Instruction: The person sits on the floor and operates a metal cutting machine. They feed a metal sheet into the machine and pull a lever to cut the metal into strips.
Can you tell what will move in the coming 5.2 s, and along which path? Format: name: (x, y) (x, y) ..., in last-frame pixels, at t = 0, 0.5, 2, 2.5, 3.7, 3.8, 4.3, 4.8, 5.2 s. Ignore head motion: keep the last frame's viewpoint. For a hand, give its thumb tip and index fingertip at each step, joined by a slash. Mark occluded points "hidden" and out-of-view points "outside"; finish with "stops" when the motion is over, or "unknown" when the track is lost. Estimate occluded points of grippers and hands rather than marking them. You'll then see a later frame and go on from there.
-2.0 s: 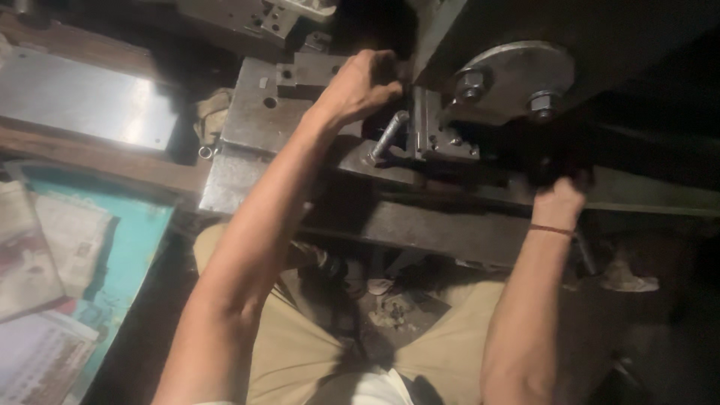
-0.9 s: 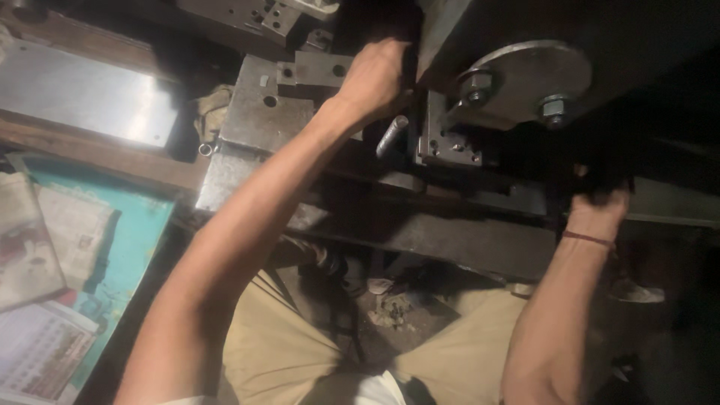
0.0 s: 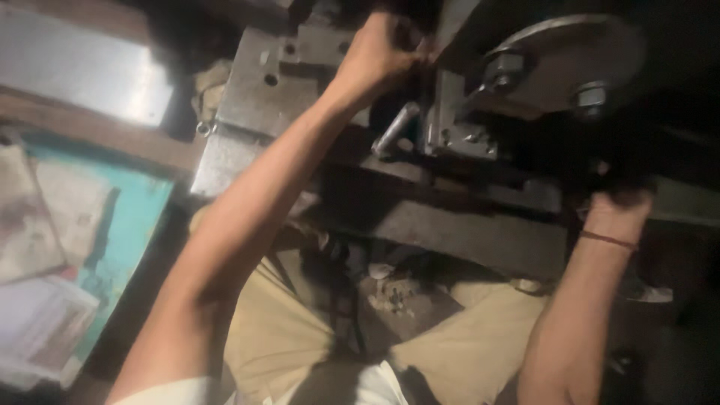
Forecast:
long metal sheet strip: (668, 202) (662, 202) (645, 209) (648, 199) (646, 215) (645, 215) (646, 208) (646, 204) (649, 197)
left hand: (421, 56)/(408, 34) (384, 54)/(397, 42) (412, 83)/(422, 43) (417, 86)/(421, 45) (401, 72)/(419, 42) (405, 64)/(421, 45) (401, 81)/(414, 41) (408, 90)/(414, 45) (407, 93)/(411, 44)
right hand: (653, 151)/(635, 124) (646, 152)/(625, 128) (607, 144)/(597, 126) (614, 153)/(609, 131) (618, 155)/(607, 135) (608, 148)/(600, 134) (601, 144)/(600, 130) (605, 140)/(604, 125) (613, 145)/(605, 124)

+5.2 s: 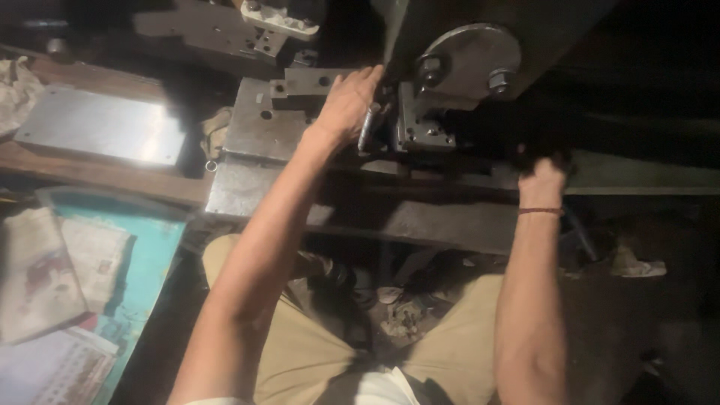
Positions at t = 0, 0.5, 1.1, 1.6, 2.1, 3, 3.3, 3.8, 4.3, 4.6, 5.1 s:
long metal sheet strip: (594, 173) (596, 177) (595, 175) (581, 171) (582, 170) (586, 171) (593, 172) (592, 176) (578, 175) (575, 179) (592, 168)
right hand: (564, 139)/(554, 123) (563, 147)/(555, 128) (572, 144)/(561, 128) (551, 129)/(544, 119) (555, 130)/(546, 116) (559, 136)/(548, 118) (567, 148)/(556, 129) (571, 144)/(561, 125) (552, 135)/(540, 119) (547, 131)/(539, 117) (556, 131)/(548, 111)

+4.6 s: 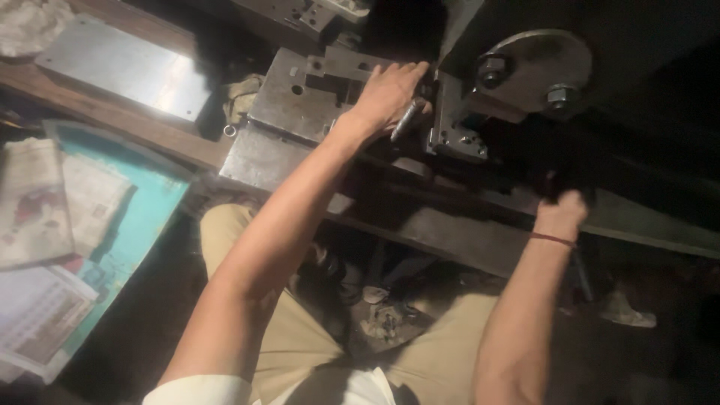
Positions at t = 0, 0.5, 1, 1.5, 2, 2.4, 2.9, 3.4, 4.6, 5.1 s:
long metal sheet strip: (612, 217) (631, 208) (632, 204) (631, 211) (633, 214) (629, 215) (622, 208) (617, 213) (628, 209) (629, 213)
left hand: (428, 109)/(419, 61) (430, 105)/(424, 57) (436, 105)/(433, 59) (425, 103)/(433, 63) (407, 109)/(418, 59) (408, 91)/(422, 62) (430, 106)/(423, 61) (427, 102)/(417, 60) (411, 103)/(415, 57) (417, 105)/(415, 70)
right hand: (587, 161)/(580, 145) (595, 163)/(590, 141) (601, 173)/(593, 147) (597, 171)/(593, 149) (610, 178)/(604, 157) (607, 175)/(598, 152) (596, 166)/(589, 151) (586, 161)/(581, 145) (605, 173)/(600, 152) (606, 162)/(597, 145)

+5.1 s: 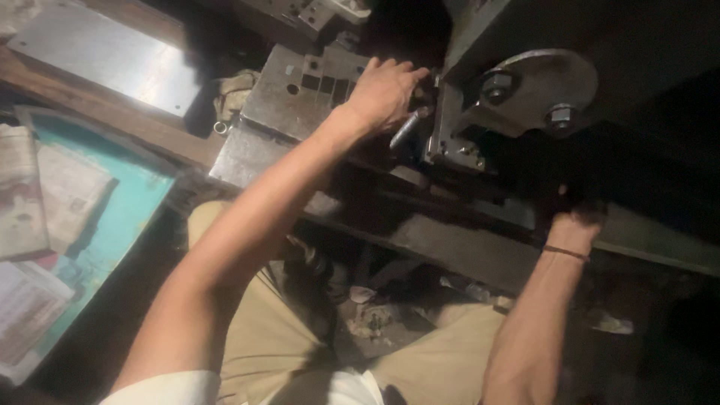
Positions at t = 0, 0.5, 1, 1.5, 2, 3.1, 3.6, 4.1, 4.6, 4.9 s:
long metal sheet strip: (628, 231) (605, 230) (616, 223) (622, 217) (633, 220) (624, 220) (623, 224) (626, 214) (632, 218) (641, 230)
left hand: (421, 105)/(421, 68) (427, 104)/(420, 60) (435, 106)/(426, 59) (442, 101)/(442, 50) (432, 102)/(447, 56) (441, 101)/(438, 49) (440, 100)/(438, 48) (440, 99)/(447, 44) (442, 101)/(450, 56) (433, 103)/(445, 58)
right hand: (606, 175)/(597, 157) (579, 174)/(575, 157) (594, 172)/(588, 153) (591, 185)/(586, 163) (600, 178)/(597, 158) (596, 181)/(592, 156) (598, 180)/(592, 153) (597, 180)/(591, 157) (598, 178)/(594, 157) (613, 189)/(607, 169)

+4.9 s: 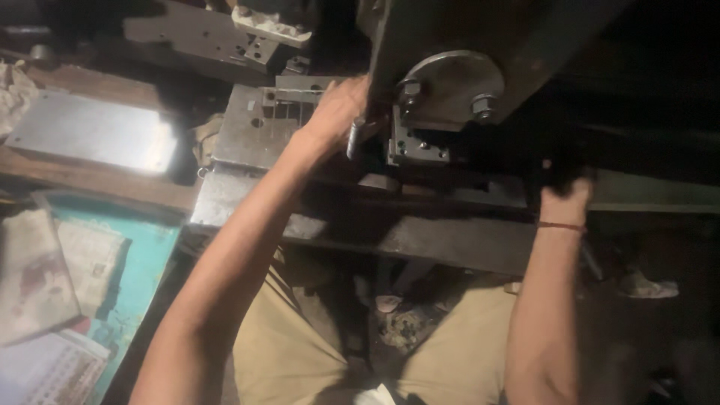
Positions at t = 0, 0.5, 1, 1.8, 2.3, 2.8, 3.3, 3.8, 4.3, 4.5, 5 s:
long metal sheet strip: (616, 191) (613, 191) (599, 189) (608, 193) (607, 195) (611, 204) (613, 203) (594, 195) (591, 196) (592, 197) (600, 203)
left hand: (382, 118)/(381, 76) (376, 115)/(367, 77) (391, 116)/(378, 71) (394, 124)/(378, 99) unknown
right hand: (590, 155)/(579, 137) (591, 156)/(578, 132) (572, 150)/(561, 131) (587, 157)/(569, 133) (570, 156)/(560, 135) (580, 162)/(568, 144) (585, 172)/(570, 146) (559, 161)/(555, 146) (556, 158)/(553, 142) (559, 158)/(552, 145) (569, 165)/(560, 145)

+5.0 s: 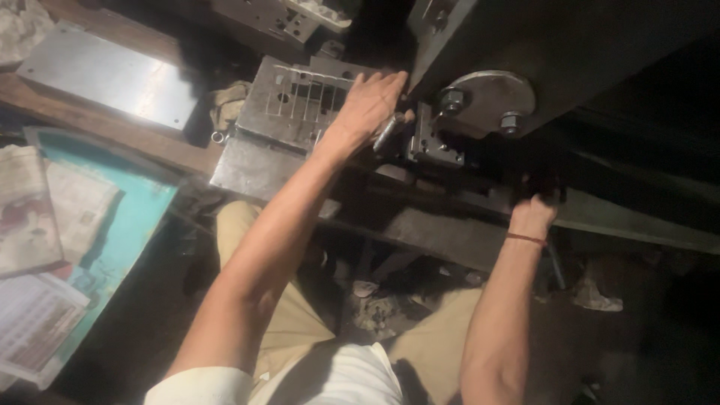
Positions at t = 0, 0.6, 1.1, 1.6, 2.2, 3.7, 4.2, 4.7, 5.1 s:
left hand: (413, 116)/(401, 70) (385, 103)/(396, 72) (405, 116)/(399, 73) (411, 118)/(400, 69) (412, 118)/(397, 70) (401, 115)/(397, 70) (408, 111)/(397, 67) (410, 111)/(398, 64) (404, 113)/(394, 67)
right hand: (560, 179)/(555, 159) (569, 182)/(563, 164) (566, 179)/(554, 159) (556, 173)/(552, 157) (553, 169)/(551, 155) (571, 175)/(559, 154) (555, 164)/(548, 147) (554, 164)/(551, 149) (547, 169)/(545, 156)

